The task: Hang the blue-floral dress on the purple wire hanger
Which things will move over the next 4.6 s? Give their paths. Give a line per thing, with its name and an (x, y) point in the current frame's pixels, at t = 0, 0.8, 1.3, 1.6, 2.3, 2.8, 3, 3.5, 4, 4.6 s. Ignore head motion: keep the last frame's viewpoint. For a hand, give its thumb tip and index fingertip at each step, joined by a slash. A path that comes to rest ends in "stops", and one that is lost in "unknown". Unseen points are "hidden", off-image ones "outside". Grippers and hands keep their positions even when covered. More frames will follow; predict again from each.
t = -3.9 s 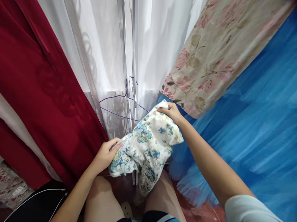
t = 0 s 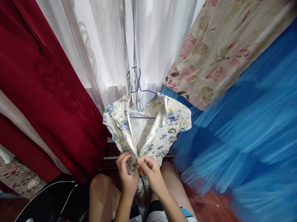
blue-floral white dress: (146, 134) (142, 132) (145, 135) (141, 119) (153, 130) (163, 136) (161, 157) (154, 179) (162, 181) (141, 148)
left hand: (136, 162)/(130, 156) (147, 159)/(148, 156) (132, 96)/(134, 99) (93, 105)/(98, 109) (134, 132)/(134, 136) (158, 144)/(160, 148) (158, 146)/(160, 151) (141, 167)/(144, 171) (151, 197)/(144, 177) (108, 130)/(107, 126)
right hand: (138, 159)/(141, 170) (143, 100)/(141, 107) (144, 111)/(143, 117) (146, 123)/(145, 129) (157, 143)/(158, 149) unknown

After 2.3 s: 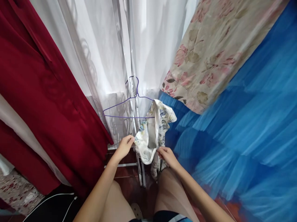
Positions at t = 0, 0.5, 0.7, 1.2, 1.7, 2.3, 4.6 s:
blue-floral white dress: (153, 134) (162, 141) (161, 162) (155, 185) (163, 186) (142, 153) (145, 139)
left hand: (134, 137)/(135, 141) (158, 148)/(160, 153) (158, 151)/(160, 156) (142, 173)/(146, 177) (153, 204)/(145, 184) (108, 136)/(108, 133) (103, 117)/(112, 115)

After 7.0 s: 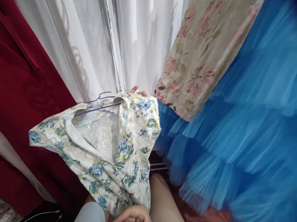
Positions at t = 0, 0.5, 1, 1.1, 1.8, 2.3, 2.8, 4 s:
blue-floral white dress: hidden hidden (123, 157) (122, 159) (125, 146) (124, 148) (124, 145) (149, 187)

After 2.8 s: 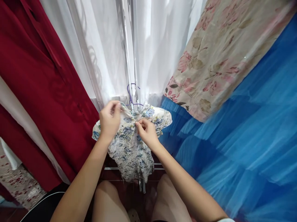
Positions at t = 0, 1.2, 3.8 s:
blue-floral white dress: (134, 141) (157, 183) (137, 147)
left hand: (119, 106)/(120, 106) (146, 175)/(150, 164) (102, 114)/(102, 118)
right hand: (137, 123)/(139, 128) (157, 145)/(157, 152) (167, 120)/(159, 123)

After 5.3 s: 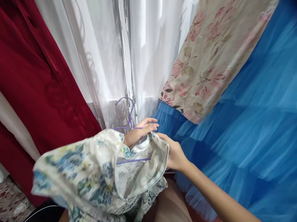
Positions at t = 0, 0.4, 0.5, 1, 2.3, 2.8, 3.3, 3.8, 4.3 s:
blue-floral white dress: (100, 176) (132, 149) (133, 149) (136, 149) (143, 144) (137, 141) (139, 152) (139, 135) (156, 139)
purple wire hanger: (130, 133) (140, 104) (135, 105) (137, 110) stops
left hand: (154, 124)/(156, 122) (98, 137)/(113, 133) (103, 141)/(111, 137) (117, 161)/(115, 158) (135, 172)/(132, 165) (145, 180)/(149, 174) (131, 142)/(132, 132) (95, 117)/(97, 118) (127, 140)/(127, 141)
right hand: (155, 158)/(155, 135) (161, 126)/(160, 108) (158, 126)/(157, 108) (159, 153)/(157, 142) (142, 170)/(145, 179) (145, 134)/(145, 139) (138, 124)/(138, 127) (142, 137)/(145, 141) (169, 153)/(170, 160)

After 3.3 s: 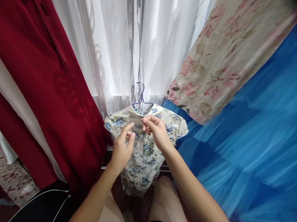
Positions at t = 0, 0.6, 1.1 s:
blue-floral white dress: (143, 147) (142, 131) (159, 137)
left hand: (135, 137)/(136, 127) (100, 110)/(102, 111) (130, 135)/(129, 136)
right hand: (143, 119)/(143, 123) (146, 133)/(148, 138) (171, 152)/(172, 159)

